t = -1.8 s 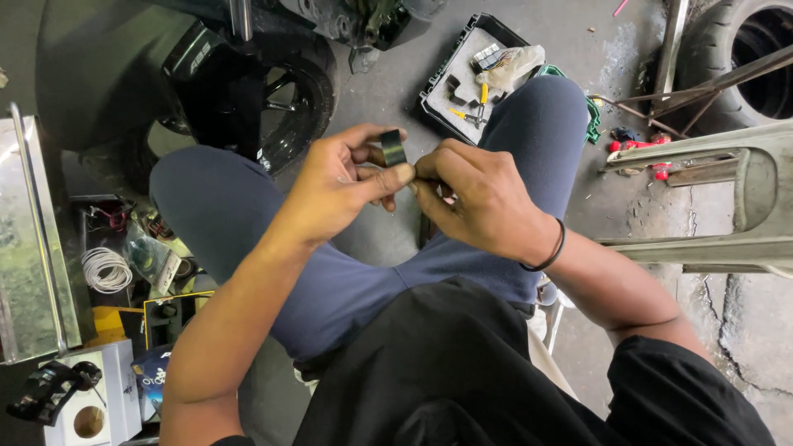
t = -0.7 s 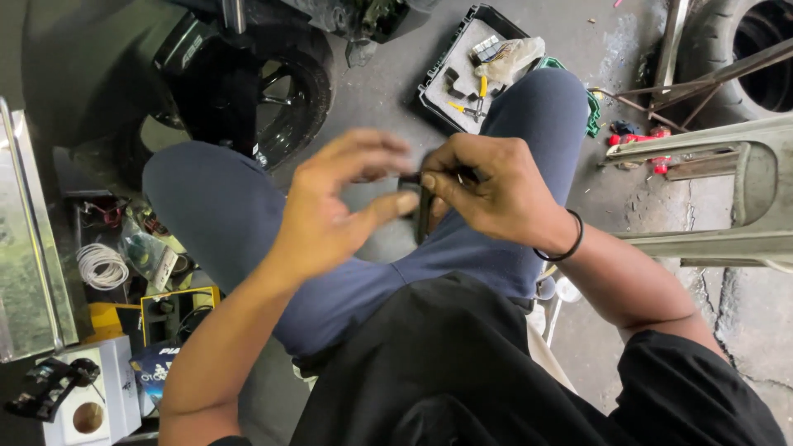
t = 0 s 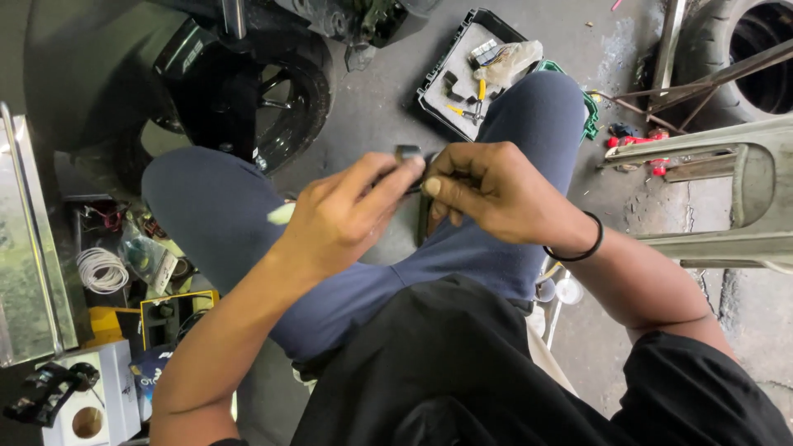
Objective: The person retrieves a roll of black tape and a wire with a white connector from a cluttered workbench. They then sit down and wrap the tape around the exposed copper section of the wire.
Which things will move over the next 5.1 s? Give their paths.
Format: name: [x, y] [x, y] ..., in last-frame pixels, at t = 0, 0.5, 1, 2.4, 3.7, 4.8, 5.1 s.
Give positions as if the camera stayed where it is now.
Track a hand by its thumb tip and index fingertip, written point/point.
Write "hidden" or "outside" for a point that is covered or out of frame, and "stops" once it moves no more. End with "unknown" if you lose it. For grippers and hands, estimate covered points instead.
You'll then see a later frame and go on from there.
roll of black tape: [408, 156] [399, 153] [427, 218] [402, 168] [404, 195] [407, 154] [409, 201]
wire with white connector: [284, 213] [401, 195] [320, 181] [380, 194] [379, 178] [387, 179] [302, 143]
left hand: [392, 177]/[416, 165] [412, 160]/[407, 142] [448, 263]/[433, 193] [392, 198]/[404, 123] [416, 227]/[412, 161] [399, 190]/[408, 94] [434, 209]/[432, 134]

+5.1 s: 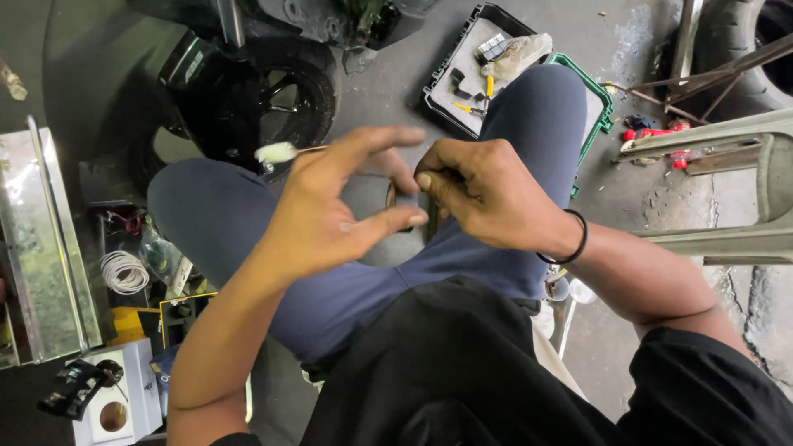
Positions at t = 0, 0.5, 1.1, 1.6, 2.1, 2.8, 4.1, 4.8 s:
roll of black tape: [401, 206] [399, 216] [395, 180] [402, 162] [399, 208] [385, 189] [376, 187] [375, 207]
wire with white connector: [297, 151] [291, 170] [360, 165] [352, 176] [349, 181] [342, 209] [351, 188] [343, 185]
left hand: [428, 213]/[421, 139] [429, 262]/[424, 168] [412, 188]/[409, 194] [396, 198]/[399, 172] [373, 238]/[371, 162] [387, 215]/[382, 205] [381, 212]/[376, 202] [391, 228]/[377, 227]
right hand: [422, 178]/[426, 191] [422, 182]/[440, 195] [426, 183]/[428, 198] [420, 200]/[426, 215] [418, 204]/[429, 228] [415, 221]/[417, 246] [403, 223]/[404, 249] [401, 215]/[407, 224]

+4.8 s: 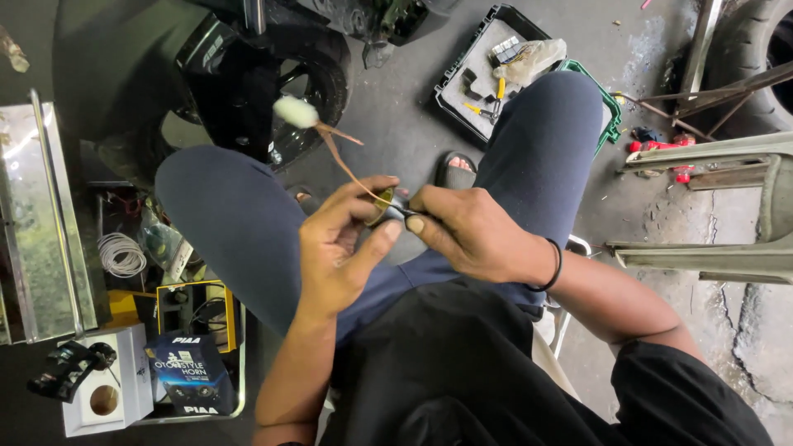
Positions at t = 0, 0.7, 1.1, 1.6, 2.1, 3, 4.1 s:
roll of black tape: [388, 207] [384, 241] [391, 223] [386, 191] [386, 227] [399, 209] [371, 217]
wire with white connector: [357, 182] [332, 208] [336, 196] [356, 194] [341, 203] [349, 205] [349, 205]
left hand: [403, 228]/[389, 227] [337, 247]/[345, 182] [397, 218]/[383, 206] [384, 216]/[388, 195] [404, 233]/[377, 193] [379, 227]/[382, 209] [379, 238]/[376, 235]
right hand: [413, 216]/[418, 225] [411, 220]/[423, 251] [416, 217]/[425, 223] [406, 225]/[411, 242] [408, 232]/[418, 245] [401, 233]/[412, 261] [404, 245]/[409, 272]

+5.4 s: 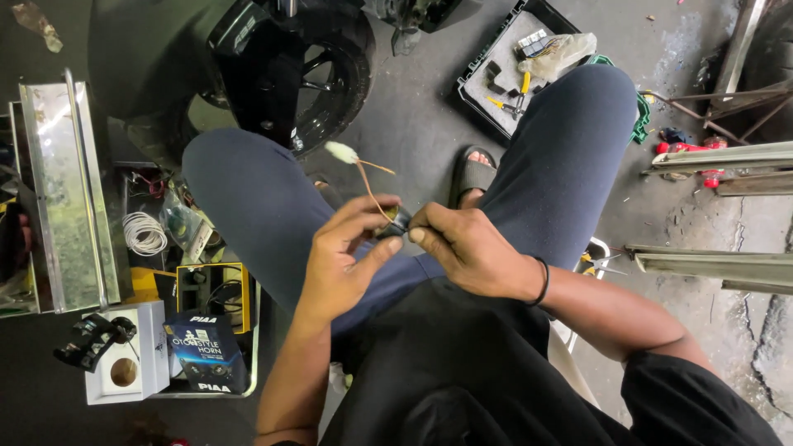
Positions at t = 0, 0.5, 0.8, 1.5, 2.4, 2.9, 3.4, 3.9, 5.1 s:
roll of black tape: [393, 223] [408, 207] [392, 236] [381, 220] [389, 228] [382, 214] [386, 240] [374, 223] [375, 216]
wire with white connector: [374, 201] [359, 203] [360, 203] [368, 204] [352, 220] [351, 227] stops
left hand: [407, 240]/[397, 229] [402, 236]/[391, 189] [400, 236]/[371, 193] [386, 238]/[382, 238] [399, 245]/[386, 234] [384, 236]/[381, 232] [397, 258]/[368, 220] [382, 244]/[371, 240] [368, 237]/[373, 228]
right hand: [415, 231]/[419, 242] [411, 234]/[428, 241] [415, 235]/[423, 248] [415, 238]/[410, 246] [404, 237]/[408, 244] [399, 244]/[408, 264] [406, 238]/[410, 252] [397, 246]/[404, 270] [388, 244]/[390, 267]

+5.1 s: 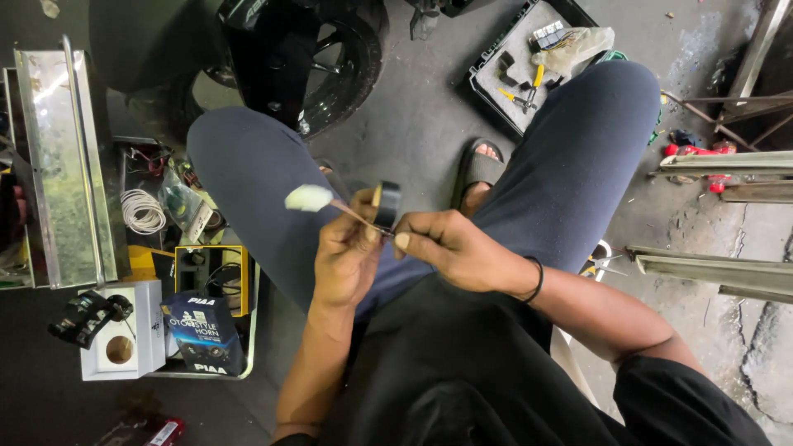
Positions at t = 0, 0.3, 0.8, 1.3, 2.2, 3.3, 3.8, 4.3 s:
roll of black tape: [385, 206] [378, 233] [375, 208] [391, 208] [372, 209] [367, 208] [375, 217] [370, 211]
wire with white connector: [357, 217] [354, 212] [366, 197] [358, 205] [352, 222] [356, 230] stops
left hand: [377, 227]/[382, 218] [393, 253]/[366, 192] [377, 224]/[372, 223] [374, 222]/[365, 192] [371, 231]/[373, 221] [371, 233]/[371, 213] [381, 241]/[349, 189] [380, 236]/[368, 227]
right hand: [398, 236]/[399, 259] [400, 231]/[407, 254] [402, 223]/[410, 238] [394, 227]/[405, 256] [392, 244]/[399, 262] [391, 234]/[398, 258] [408, 231]/[401, 236] [398, 232]/[400, 242]

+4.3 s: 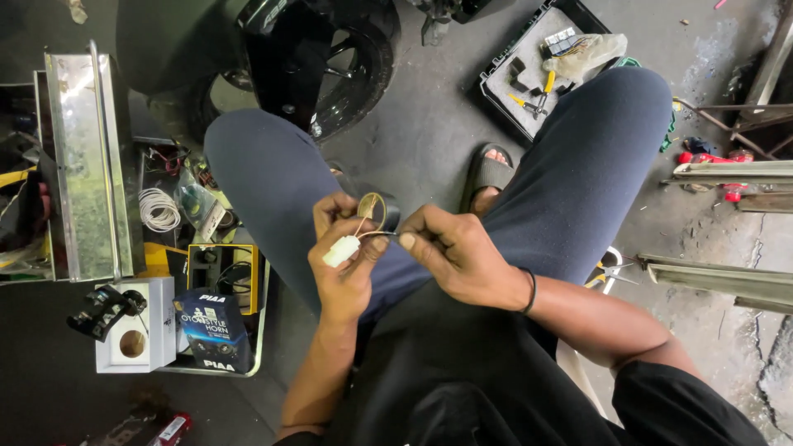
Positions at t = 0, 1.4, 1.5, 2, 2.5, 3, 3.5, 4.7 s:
roll of black tape: [378, 213] [372, 212] [368, 210] [367, 207] [369, 199] [381, 222] [409, 217] hidden
wire with white connector: [368, 234] [372, 220] [372, 226] [367, 233] [362, 213] [404, 213] [441, 189] [477, 269]
left hand: [387, 237]/[376, 229] [393, 227]/[384, 224] [392, 230]/[382, 230] [373, 233]/[362, 229] [371, 217]/[363, 205] [404, 226]/[402, 209] [433, 232]/[389, 208] [437, 246]/[419, 247]
right hand: [405, 234]/[406, 244] [397, 220]/[400, 215] [397, 225]/[399, 225] [390, 226]/[395, 234] [391, 212]/[392, 230] [407, 220]/[406, 196] [443, 192]/[442, 173] [410, 230]/[394, 214]

